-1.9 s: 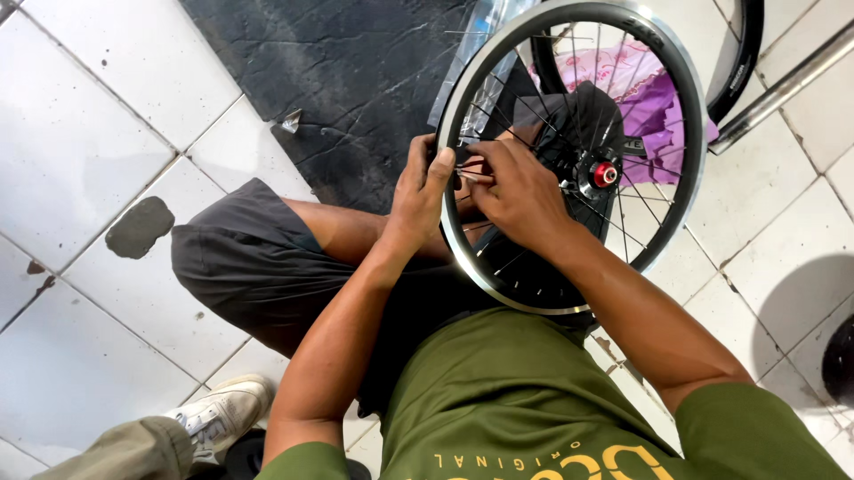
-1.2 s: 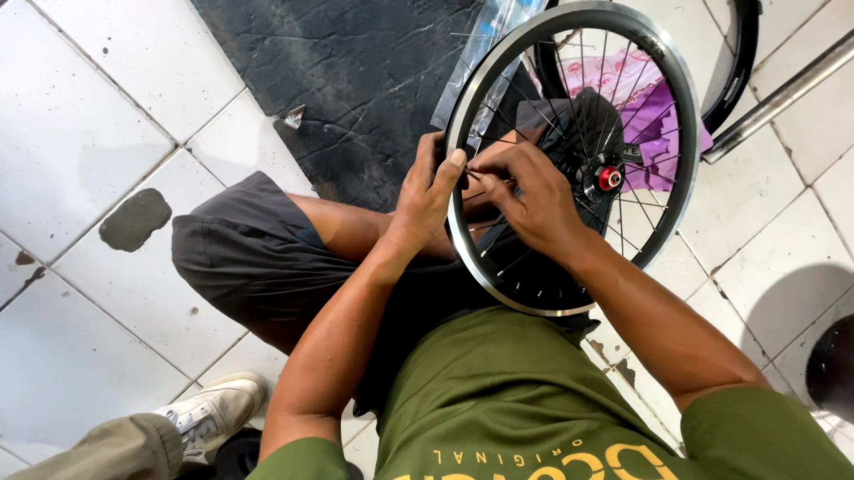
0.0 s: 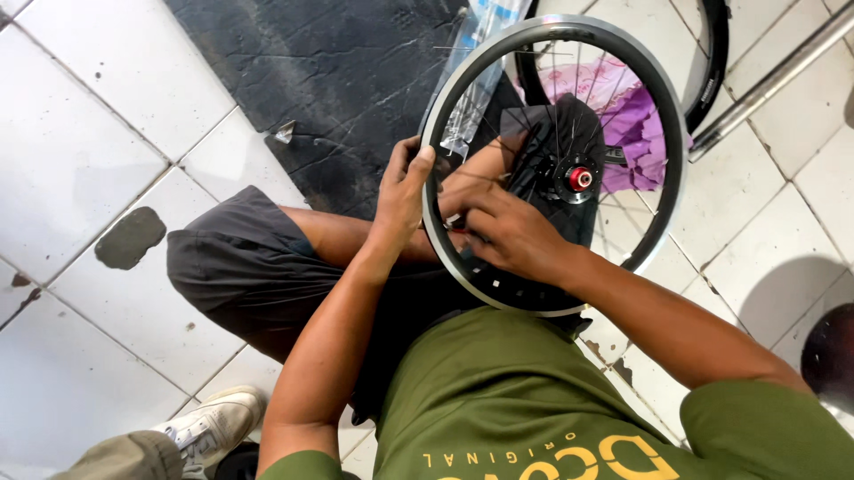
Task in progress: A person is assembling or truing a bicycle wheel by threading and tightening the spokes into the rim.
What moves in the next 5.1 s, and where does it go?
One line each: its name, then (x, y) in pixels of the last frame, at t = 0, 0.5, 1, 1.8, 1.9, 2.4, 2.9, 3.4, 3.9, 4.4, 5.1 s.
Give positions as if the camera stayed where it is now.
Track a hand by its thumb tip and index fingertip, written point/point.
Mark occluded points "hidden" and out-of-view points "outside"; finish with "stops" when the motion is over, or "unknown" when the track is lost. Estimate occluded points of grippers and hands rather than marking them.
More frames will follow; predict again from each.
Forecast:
small red and silver spoke wrench: (458, 228) (459, 173) (459, 175) (461, 177) (459, 176) (459, 175) (461, 176) (457, 175) (464, 180) stops
left hand: (429, 148)/(432, 141) (431, 151)/(432, 137) (440, 153)/(431, 139) (445, 168)/(433, 149) (444, 166)/(433, 149) (445, 166)/(434, 147) (446, 165)/(437, 149) (441, 163)/(431, 147) (446, 166)/(434, 146) (446, 171)/(436, 155) (449, 174)/(441, 153)
right hand: (457, 235)/(465, 226) (461, 178)/(452, 169) (461, 191)/(454, 169) (463, 187)/(461, 164) (463, 184)/(462, 168) (463, 184)/(458, 160) (465, 183)/(457, 159) (464, 183)/(455, 159) (453, 187)/(458, 166) (458, 197)/(462, 190) (458, 196)/(464, 173)

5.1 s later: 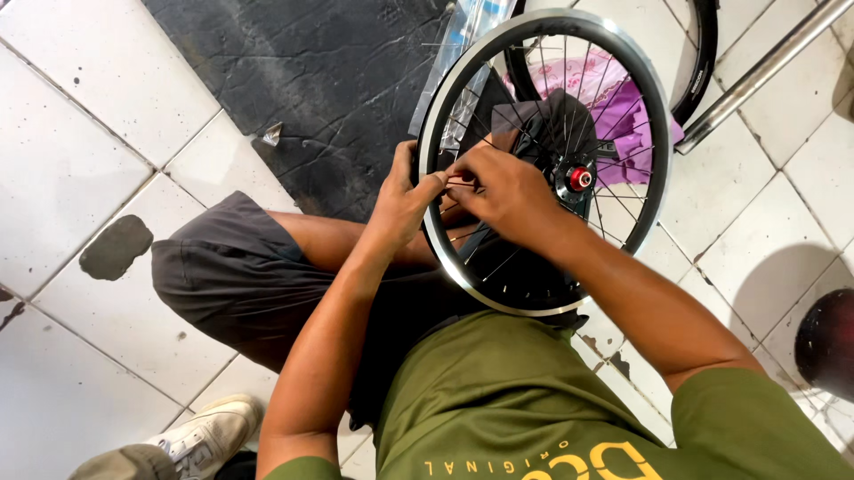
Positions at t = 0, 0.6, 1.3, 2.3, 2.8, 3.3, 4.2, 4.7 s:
small red and silver spoke wrench: (459, 181) (467, 226) (446, 178) (454, 190) (449, 187) (449, 188) (450, 184) (447, 179)
left hand: (440, 174)/(432, 153) (449, 167)/(442, 148) (421, 152)/(431, 149) (436, 171)/(424, 158) stops
right hand: (451, 196)/(456, 172) (471, 226)/(470, 220) (446, 179)/(442, 170) (454, 193)/(445, 180) (450, 193)/(445, 181) (451, 191)/(442, 185) (459, 189)/(447, 165) (456, 193)/(448, 172)

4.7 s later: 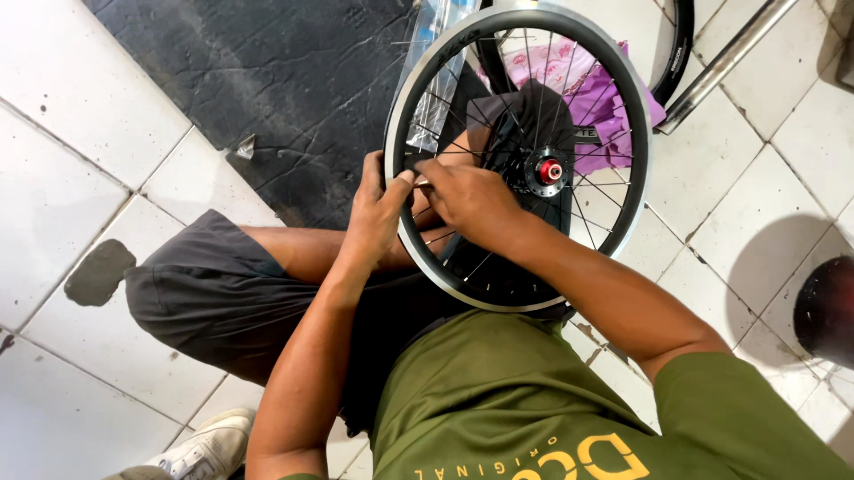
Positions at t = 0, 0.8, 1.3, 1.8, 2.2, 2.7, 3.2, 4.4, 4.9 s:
small red and silver spoke wrench: (422, 181) (428, 190) (421, 202) (415, 185) (410, 191) (414, 195) (413, 194) (416, 203) (424, 193)
left hand: (405, 173)/(398, 165) (406, 171)/(402, 166) (406, 167)/(404, 166) (387, 153)/(393, 148) (389, 155)/(395, 152) (402, 170)/(394, 164) (391, 160)/(396, 164) (389, 160)/(395, 162) (407, 167)/(399, 161)
right hand: (432, 194)/(422, 174) (427, 199)/(422, 175) (417, 212)/(417, 191) (422, 190)/(419, 180) (413, 198)/(404, 188) (418, 203)/(412, 193) (425, 202)/(413, 190) (410, 204)/(416, 178) (416, 207)/(417, 173)

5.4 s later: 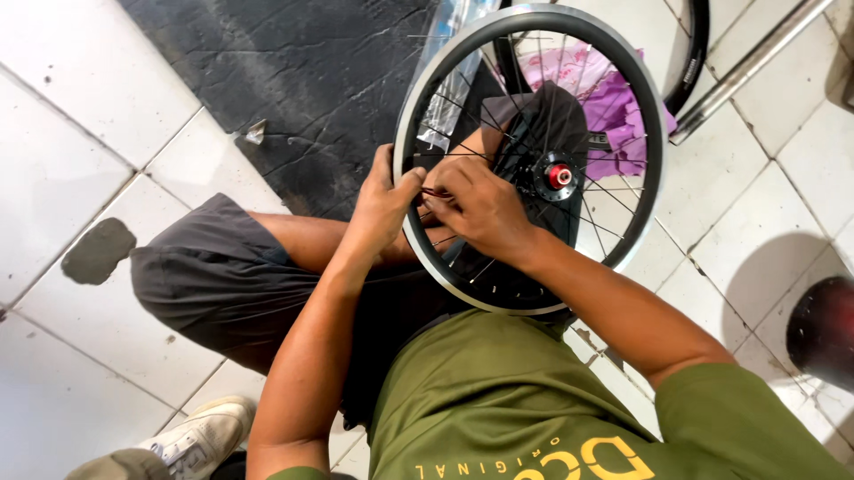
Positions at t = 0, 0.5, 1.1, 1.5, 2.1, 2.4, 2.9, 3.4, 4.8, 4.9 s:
left hand: (416, 170)/(407, 155) (415, 171)/(410, 154) (421, 177)/(411, 155) (399, 143)/(409, 149) (399, 147)/(407, 142) (403, 151)/(405, 146) (416, 160)/(412, 152) (417, 167)/(412, 154) (416, 166)/(410, 156) (418, 173)/(408, 154)
right hand: (422, 200)/(434, 187) (437, 190)/(432, 175) (426, 197)/(430, 175) (437, 210)/(445, 188) (423, 192)/(420, 167) (422, 183)/(424, 179) (427, 190)/(429, 167) (444, 186)/(435, 162) (435, 189)/(434, 174) (432, 197)/(430, 164)

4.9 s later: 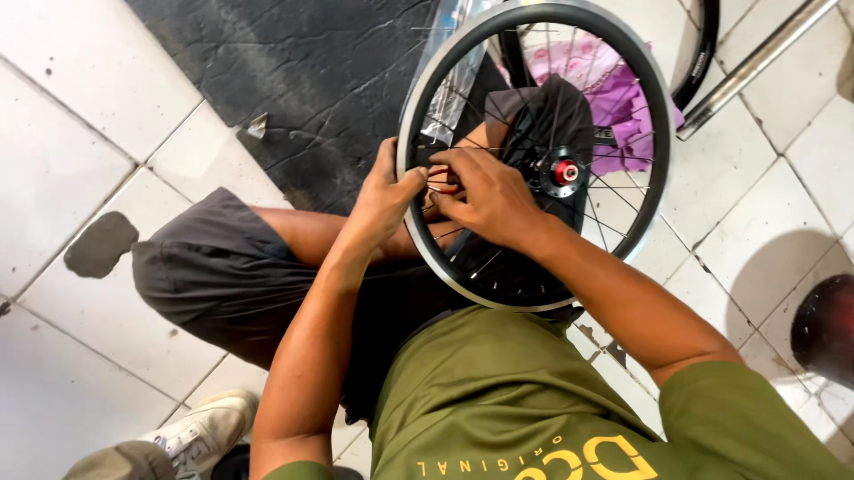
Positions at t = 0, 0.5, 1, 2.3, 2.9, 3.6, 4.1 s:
black spoked bicycle wheel with red hub: (538, 156) (537, 157) (536, 157) (537, 156) (537, 155) (569, 149) (698, 231)
small red and silver spoke wrench: (440, 179) (434, 177) (439, 187) (435, 182) (567, 125) (765, 41) outside
left hand: (422, 169)/(412, 149) (421, 161)/(416, 155) (419, 162)/(414, 160) (416, 155)/(414, 153) (422, 156)/(417, 152) (432, 151)/(427, 141) (501, 204)/(512, 131)
right hand: (436, 193)/(434, 160) (442, 187)/(437, 174) (427, 194)/(428, 181) (435, 189)/(444, 175) (438, 184)/(435, 173) (788, 44)/(777, 47) outside

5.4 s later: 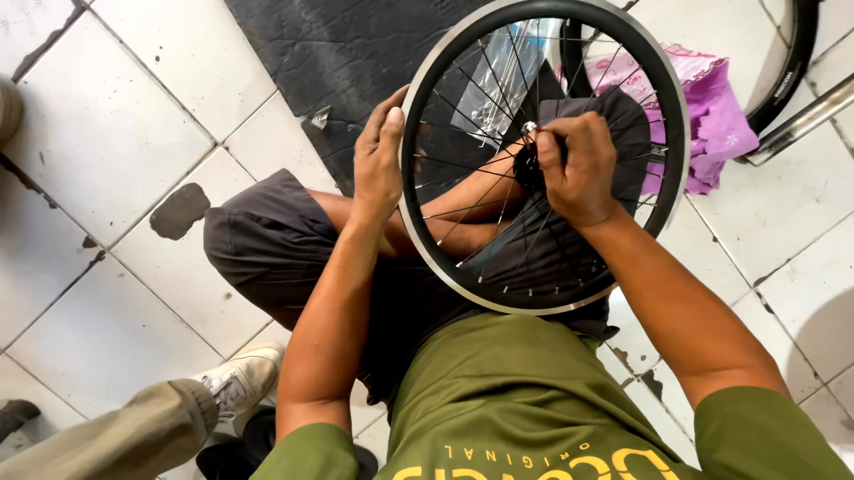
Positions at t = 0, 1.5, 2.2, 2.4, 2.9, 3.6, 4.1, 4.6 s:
black spoked bicycle wheel with red hub: (544, 155) (557, 162) (593, 170) (601, 164) (637, 154) (670, 154) (567, 159) (577, 163)
small red and silver spoke wrench: (531, 132) (637, 103) (597, 112) (635, 95) (661, 102) (617, 103) (588, 103) hidden
left hand: (393, 112)/(404, 87) (410, 125)/(411, 115) (466, 164)/(450, 115) (521, 161)/(492, 93) (614, 155)/(608, 59) (679, 171)/(673, 49) (436, 171)/(433, 122) (436, 158)/(434, 126)
right hand: (544, 135)/(546, 131) (655, 95)/(648, 104) (613, 119)/(606, 119) (655, 96)/(646, 100) (680, 91)/(671, 107) (678, 105)/(676, 119) (604, 90)/(604, 103) (505, 173)/(505, 164)

